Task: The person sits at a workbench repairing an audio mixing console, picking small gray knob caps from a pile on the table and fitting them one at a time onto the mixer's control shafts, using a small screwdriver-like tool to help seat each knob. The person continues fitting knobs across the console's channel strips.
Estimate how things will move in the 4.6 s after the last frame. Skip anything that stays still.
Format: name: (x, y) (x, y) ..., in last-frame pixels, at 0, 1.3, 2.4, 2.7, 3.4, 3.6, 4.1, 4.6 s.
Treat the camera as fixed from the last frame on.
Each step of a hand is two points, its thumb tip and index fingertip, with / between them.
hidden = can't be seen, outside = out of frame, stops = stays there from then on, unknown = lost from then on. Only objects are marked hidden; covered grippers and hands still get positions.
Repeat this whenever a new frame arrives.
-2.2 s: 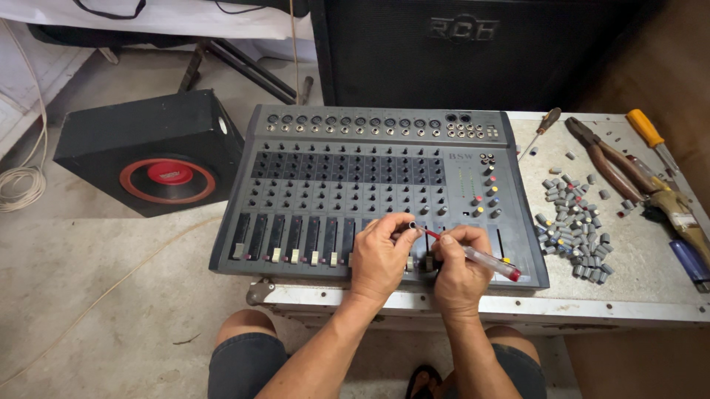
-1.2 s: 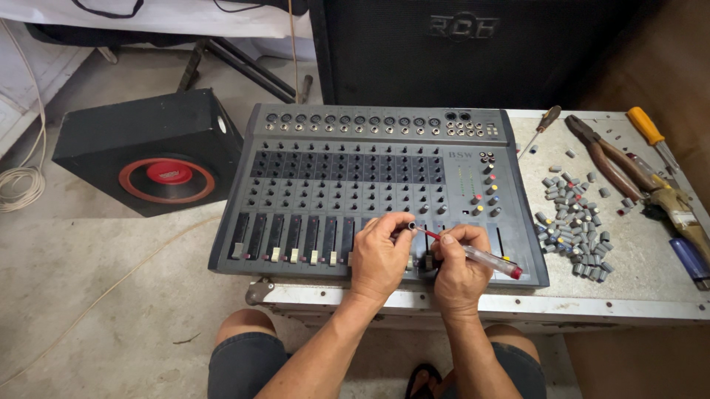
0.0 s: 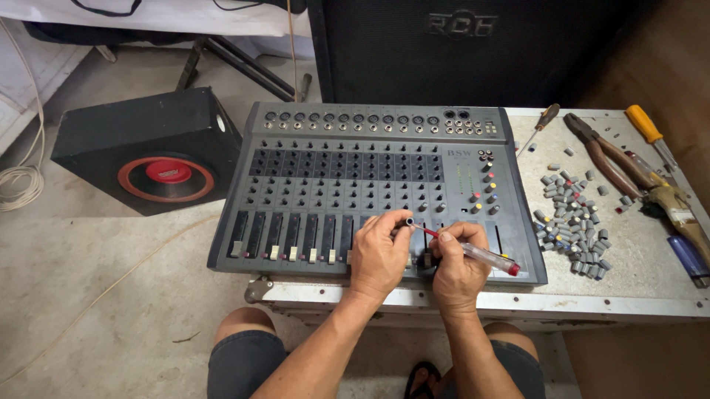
right hand: (445, 233)/(450, 235) (448, 233)/(453, 235) (445, 234)/(448, 236) (436, 234)/(441, 235) (460, 237)/(461, 236) (462, 237)/(463, 237) (455, 233)/(457, 233) (441, 235)/(446, 233)

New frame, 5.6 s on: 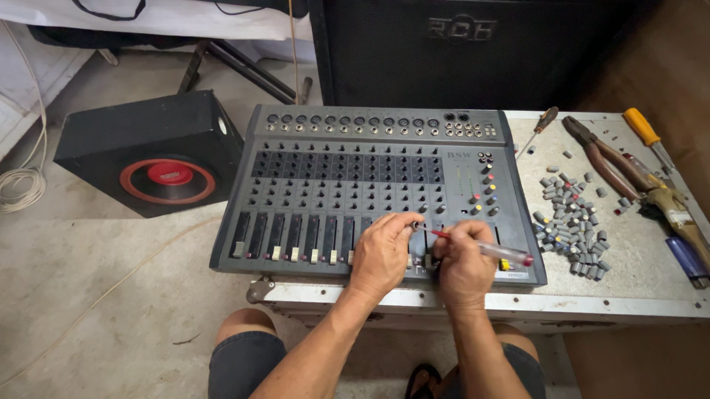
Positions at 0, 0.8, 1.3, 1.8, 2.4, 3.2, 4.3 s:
clear-handled tester screwdriver with red cap: (478, 245) (475, 247) (462, 250) (477, 248) (470, 249) (462, 251) (470, 254)
right hand: (456, 231)/(456, 231) (456, 234)/(450, 228) (439, 234)/(437, 231) (459, 232)/(454, 228) (448, 234)/(446, 232) (440, 237)/(439, 233) (450, 238)/(448, 236)

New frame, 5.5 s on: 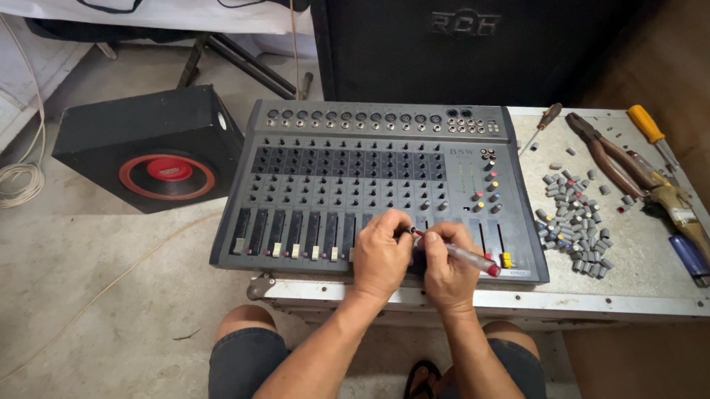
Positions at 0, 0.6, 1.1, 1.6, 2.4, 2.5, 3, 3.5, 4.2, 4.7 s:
clear-handled tester screwdriver with red cap: (454, 250) (457, 249) (463, 246) (478, 243) (494, 267) (498, 262) (460, 240) stops
small gray knob cap: (410, 231) (414, 227) (419, 224) (418, 221) (424, 224) (424, 224) (424, 227) (426, 224) stops
left hand: (408, 230)/(405, 224) (414, 229)/(413, 220) (413, 228)/(419, 217) (414, 225)/(419, 213) (424, 230)/(424, 221) (425, 230)/(424, 220) (423, 232)/(422, 223) (419, 231)/(420, 216) (422, 230)/(423, 223) (424, 234)/(426, 224)
right hand: (434, 232)/(432, 235) (436, 232)/(435, 235) (441, 229)/(439, 231) (462, 218)/(455, 211) (472, 257)/(466, 252) (478, 254)/(471, 244) (437, 235)/(442, 222) stops

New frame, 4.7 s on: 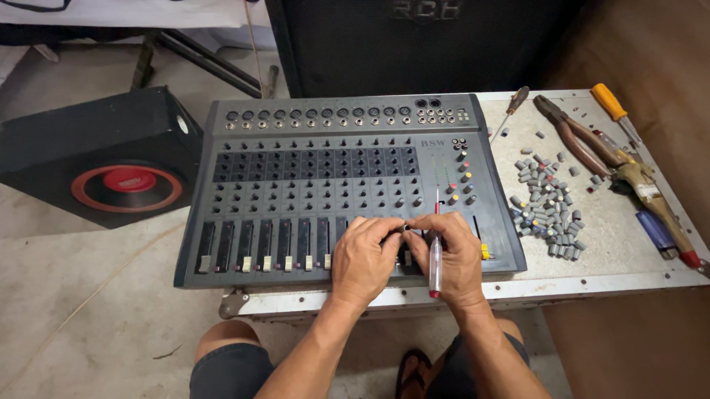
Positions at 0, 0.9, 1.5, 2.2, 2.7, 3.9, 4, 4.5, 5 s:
small gray knob cap: (405, 227) (403, 227) (404, 230) (401, 229) (401, 229) (397, 225) (394, 224) (389, 217) (343, 206)
left hand: (399, 235)/(401, 224) (399, 234)/(399, 224) (399, 236)/(399, 224) (397, 235)/(396, 221) (397, 235)/(395, 222) (395, 229)/(392, 220) (392, 227)/(392, 218) (387, 224)/(384, 214) (338, 211)/(335, 202)

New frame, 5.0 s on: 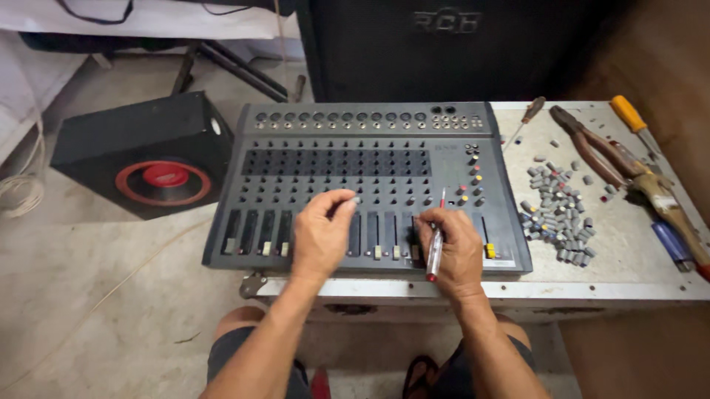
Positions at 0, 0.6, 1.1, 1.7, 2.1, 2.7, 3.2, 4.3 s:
small gray knob cap: (355, 201) (374, 206) (383, 200) (391, 192) (390, 196) hidden hidden hidden
left hand: (350, 204)/(348, 197) (370, 208)/(370, 203) (392, 196)/(395, 191) (399, 202)/(397, 185) (402, 201)/(394, 193) (400, 203)/(394, 196) (398, 202)/(394, 196) (404, 207)/(407, 191)

